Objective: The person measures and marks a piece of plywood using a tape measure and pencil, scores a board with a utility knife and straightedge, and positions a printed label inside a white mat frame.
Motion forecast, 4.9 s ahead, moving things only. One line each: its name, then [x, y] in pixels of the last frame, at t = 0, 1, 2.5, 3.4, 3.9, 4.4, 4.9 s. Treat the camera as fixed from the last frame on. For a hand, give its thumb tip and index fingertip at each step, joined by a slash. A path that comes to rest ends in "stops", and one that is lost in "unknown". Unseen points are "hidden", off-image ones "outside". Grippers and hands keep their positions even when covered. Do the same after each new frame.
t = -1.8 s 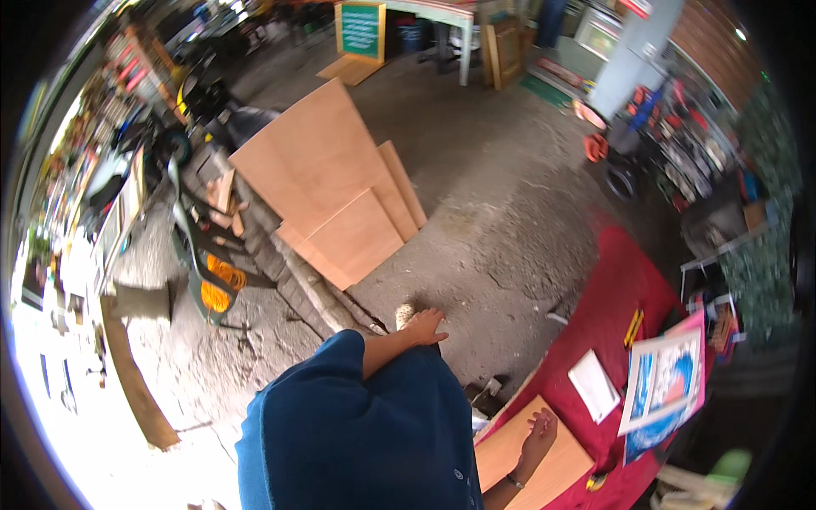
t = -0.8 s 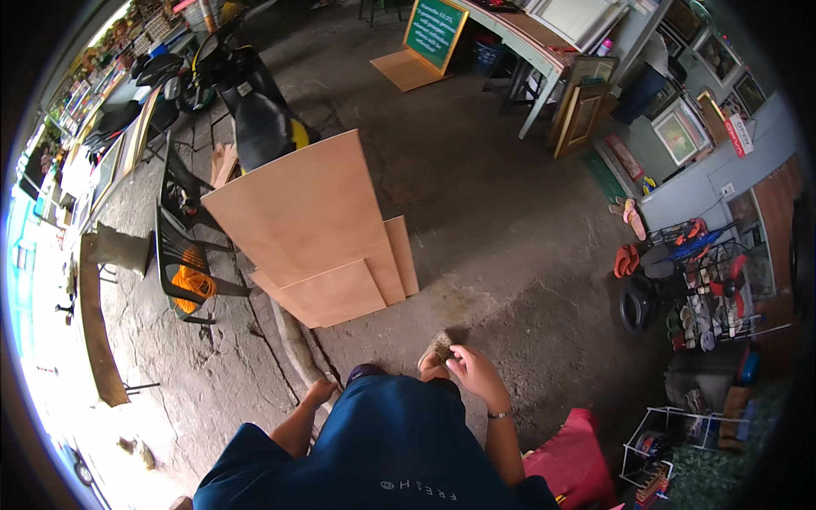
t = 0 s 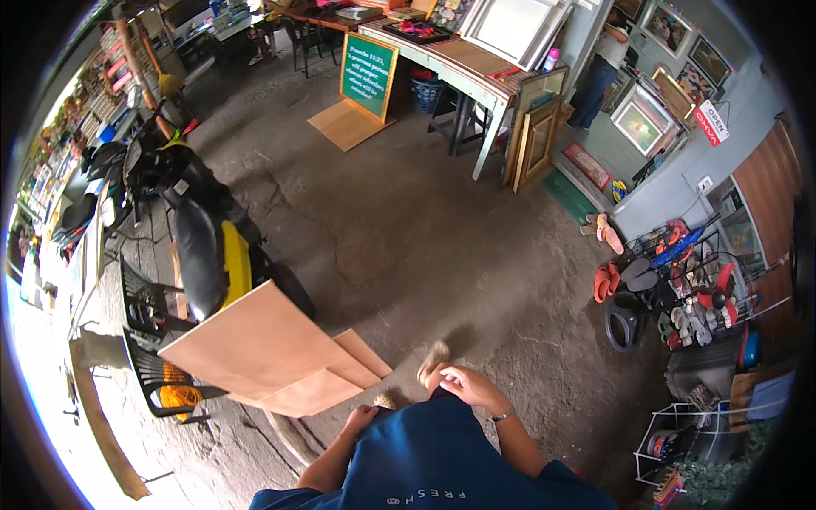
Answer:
dark brown plywood sheet: [469, 54] [469, 54] [477, 68] [466, 423] outside outside outside
left hand: [381, 407]/[375, 411] [469, 117]/[468, 123] [486, 115]/[482, 117] [482, 429]/[454, 409] outside outside outside
right hand: [445, 382]/[446, 371] [535, 231]/[536, 237] [549, 76]/[540, 75] [511, 344]/[506, 376] [338, 493]/[325, 494] outside outside

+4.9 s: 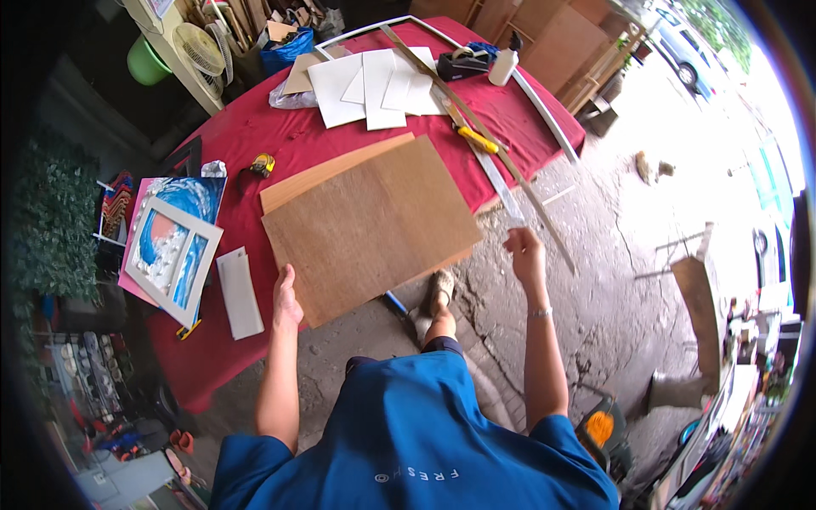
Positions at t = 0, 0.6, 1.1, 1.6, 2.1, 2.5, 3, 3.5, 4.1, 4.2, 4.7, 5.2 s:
dark brown plywood sheet: [372, 227] [383, 222] [389, 218] stops
long worn metal ruler: [482, 156] [482, 156] [482, 156] [482, 156] [482, 156] [482, 156] [482, 156] [482, 156] [482, 156] [482, 156] [482, 156] [466, 131]
long thin wooden strip: [491, 140] [491, 140] [491, 140] [491, 140] [477, 152] [470, 134] [473, 120] [464, 103] stops
yellow utility knife: [477, 139] [477, 139] [477, 139] [477, 139] [477, 139] [477, 139] [477, 139] [477, 139] [475, 134] [491, 130] [505, 135] [505, 135]
pen with red end: hidden hidden [492, 138] [537, 151] [545, 217] [539, 212] [537, 206] [529, 186] hidden hidden hidden hidden
left hand: [289, 263]/[298, 257] [308, 251]/[297, 248] [318, 258]/[304, 256] [308, 272]/[293, 273] [307, 263]/[297, 265] [295, 273]/[293, 277] [315, 268]/[307, 269] [307, 268]/[307, 268] [306, 267]/[307, 267] [307, 266]/[308, 266] [310, 268]/[303, 268] [334, 254]/[313, 257]
right hand: [510, 233]/[508, 235] [507, 155]/[508, 153] [502, 146]/[503, 143] [531, 151]/[535, 156] [522, 213]/[530, 209] [522, 208]/[525, 206] [526, 207]/[536, 209] [526, 183]/[527, 183] [480, 154]/[488, 147] [493, 149]/[501, 144] [509, 181]/[505, 178] [492, 202]/[495, 197]

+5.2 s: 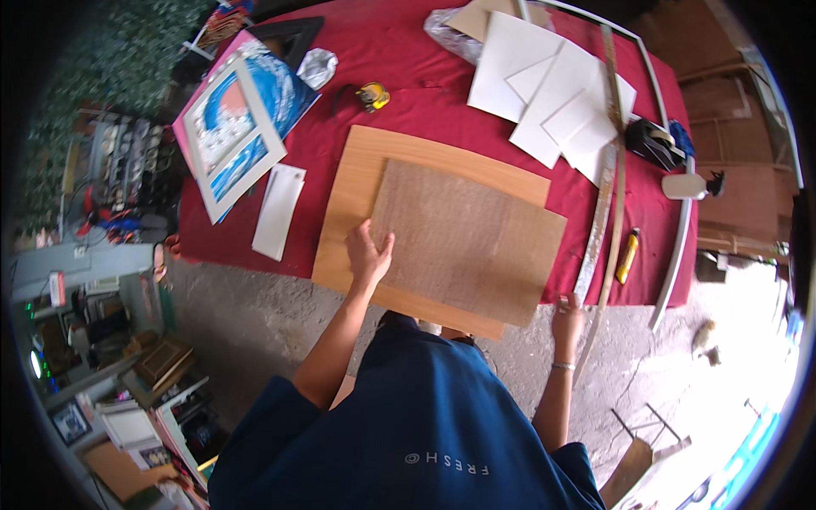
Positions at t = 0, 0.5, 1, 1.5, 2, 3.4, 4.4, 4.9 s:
dark brown plywood sheet: [467, 242] [437, 243] [406, 240] [438, 247] stops
long worn metal ruler: [599, 214] [598, 222] [596, 201] [625, 193] [655, 188] [406, 214] [403, 235] [402, 258]
pen with red end: hidden hidden hidden hidden hidden [392, 364] [397, 326] [403, 324]
left hand: [388, 234]/[367, 221] [345, 234]/[348, 235] [388, 311]/[391, 303] [467, 368]/[453, 373] [457, 351]/[444, 358] [409, 171]/[431, 172] [406, 179]/[414, 177] [411, 169]/[413, 167]
right hand: [559, 297]/[566, 294] [555, 285]/[558, 283] [571, 289]/[591, 282] [596, 289]/[610, 292] [612, 307]/[626, 315] [385, 349]/[407, 354] [393, 320]/[411, 315] [394, 318]/[411, 314]

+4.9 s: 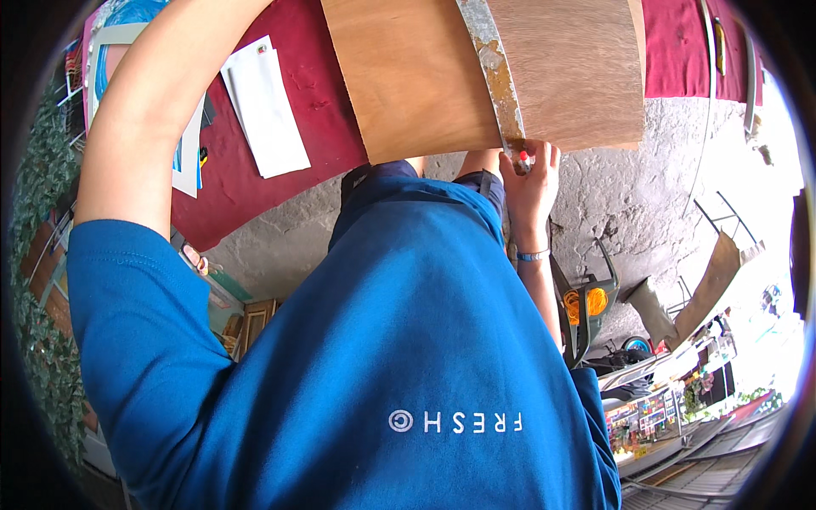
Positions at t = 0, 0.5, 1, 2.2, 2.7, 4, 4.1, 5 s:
long worn metal ruler: [497, 70] [497, 67] [486, 27] [472, 3] [482, 33] [501, 132] [512, 172] [542, 138]
pen with red end: [523, 161] [524, 157] [589, 178] outside [552, 87] [700, 160] [686, 145] [638, 112]
small pink pen cap: hidden hidden hidden [473, 39] [478, 40] [366, 210] [417, 228] [527, 167]
left hand: outside outside [543, 168]/[542, 141] [494, 87]/[476, 35] [493, 83]/[472, 33] [421, 157]/[408, 180] [419, 205]/[411, 213] [522, 158]/[507, 156]
right hand: [506, 157]/[528, 143] [508, 156]/[527, 143] [602, 158]/[550, 149] outside [521, 69]/[523, 57] [676, 175]/[686, 164] [666, 162]/[675, 146] [626, 132]/[622, 120]

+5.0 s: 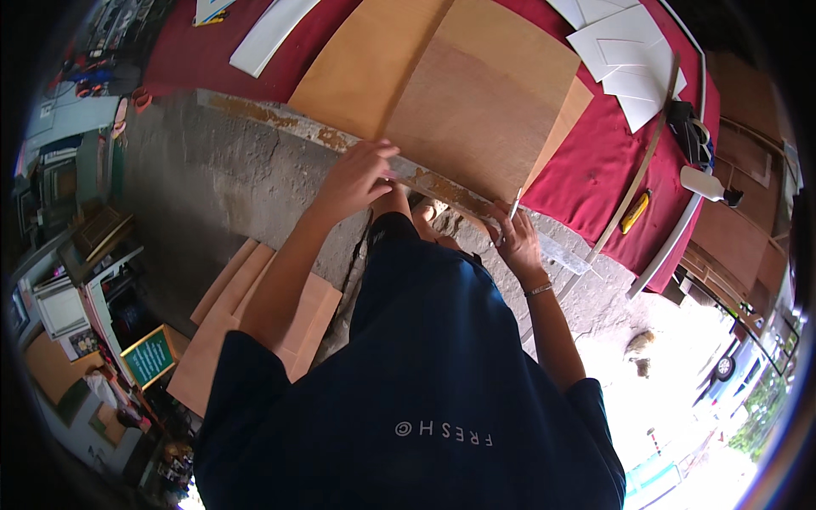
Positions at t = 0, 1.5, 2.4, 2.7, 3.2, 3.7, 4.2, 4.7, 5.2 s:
dark brown plywood sheet: [482, 99] [482, 99] [482, 99] [482, 99] [477, 101] [414, 47] [464, 85] [471, 90] [471, 90]
long worn metal ruler: [414, 175] [396, 161] [400, 164] [406, 167] [424, 105] [665, 148] [604, 155] [449, 93] [413, 74]
pen with red end: [513, 210] [483, 177] [531, 217] [523, 226] [567, 281] [593, 314] [456, 326] [355, 246] [365, 199]
small pink pen cap: [386, 182] [362, 189] [382, 181] [373, 184] [366, 179] [220, 89] outside outside [435, 27]
left hand: [388, 175]/[378, 161] [399, 173]/[376, 175] [415, 174]/[391, 182] [393, 172]/[385, 173] [394, 167]/[382, 169] [262, 67]/[243, 69] [536, 4]/outside outside [437, 21]/[441, 18]
right hand: [492, 225]/[493, 207] [461, 169]/[462, 157] [520, 216]/[519, 210] [516, 237]/[523, 222] [557, 279]/[570, 272] [584, 289]/[594, 302] [452, 302]/[462, 320] [349, 235]/[361, 244] [354, 185]/[391, 191]

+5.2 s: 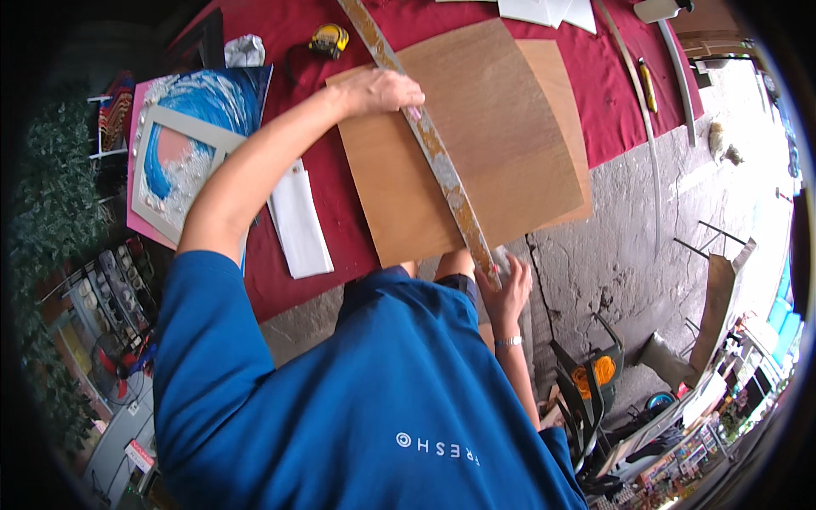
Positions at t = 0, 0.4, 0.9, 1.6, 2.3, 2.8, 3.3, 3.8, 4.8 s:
long worn metal ruler: [440, 163] [444, 167] [447, 172] [445, 169] [443, 165] [448, 180] [515, 155] [509, 261] [490, 222]
pen with red end: [495, 274] [480, 245] [484, 247] [529, 161] [463, 117] [516, 284] [580, 294] [642, 222] [570, 199]
small pink pen cap: [413, 112] [416, 112] [419, 112] [430, 128] [428, 137] [426, 133] [511, 113] [470, 289] [475, 235]
left hand: [409, 107]/[409, 101] [412, 107]/[408, 101] [412, 103]/[414, 105] [445, 166]/[425, 111] [442, 179]/[424, 127] [440, 175]/[415, 116] [503, 161]/[505, 103] [489, 286]/[474, 273] [473, 236]/[469, 222]
right hand: [477, 272]/[506, 253] [474, 252]/[488, 234] [477, 253]/[491, 236] [510, 148]/[503, 148] [443, 117]/[439, 107] [510, 287]/[514, 272] [567, 291]/[581, 283] [632, 224]/[639, 211] [569, 203]/[558, 184]

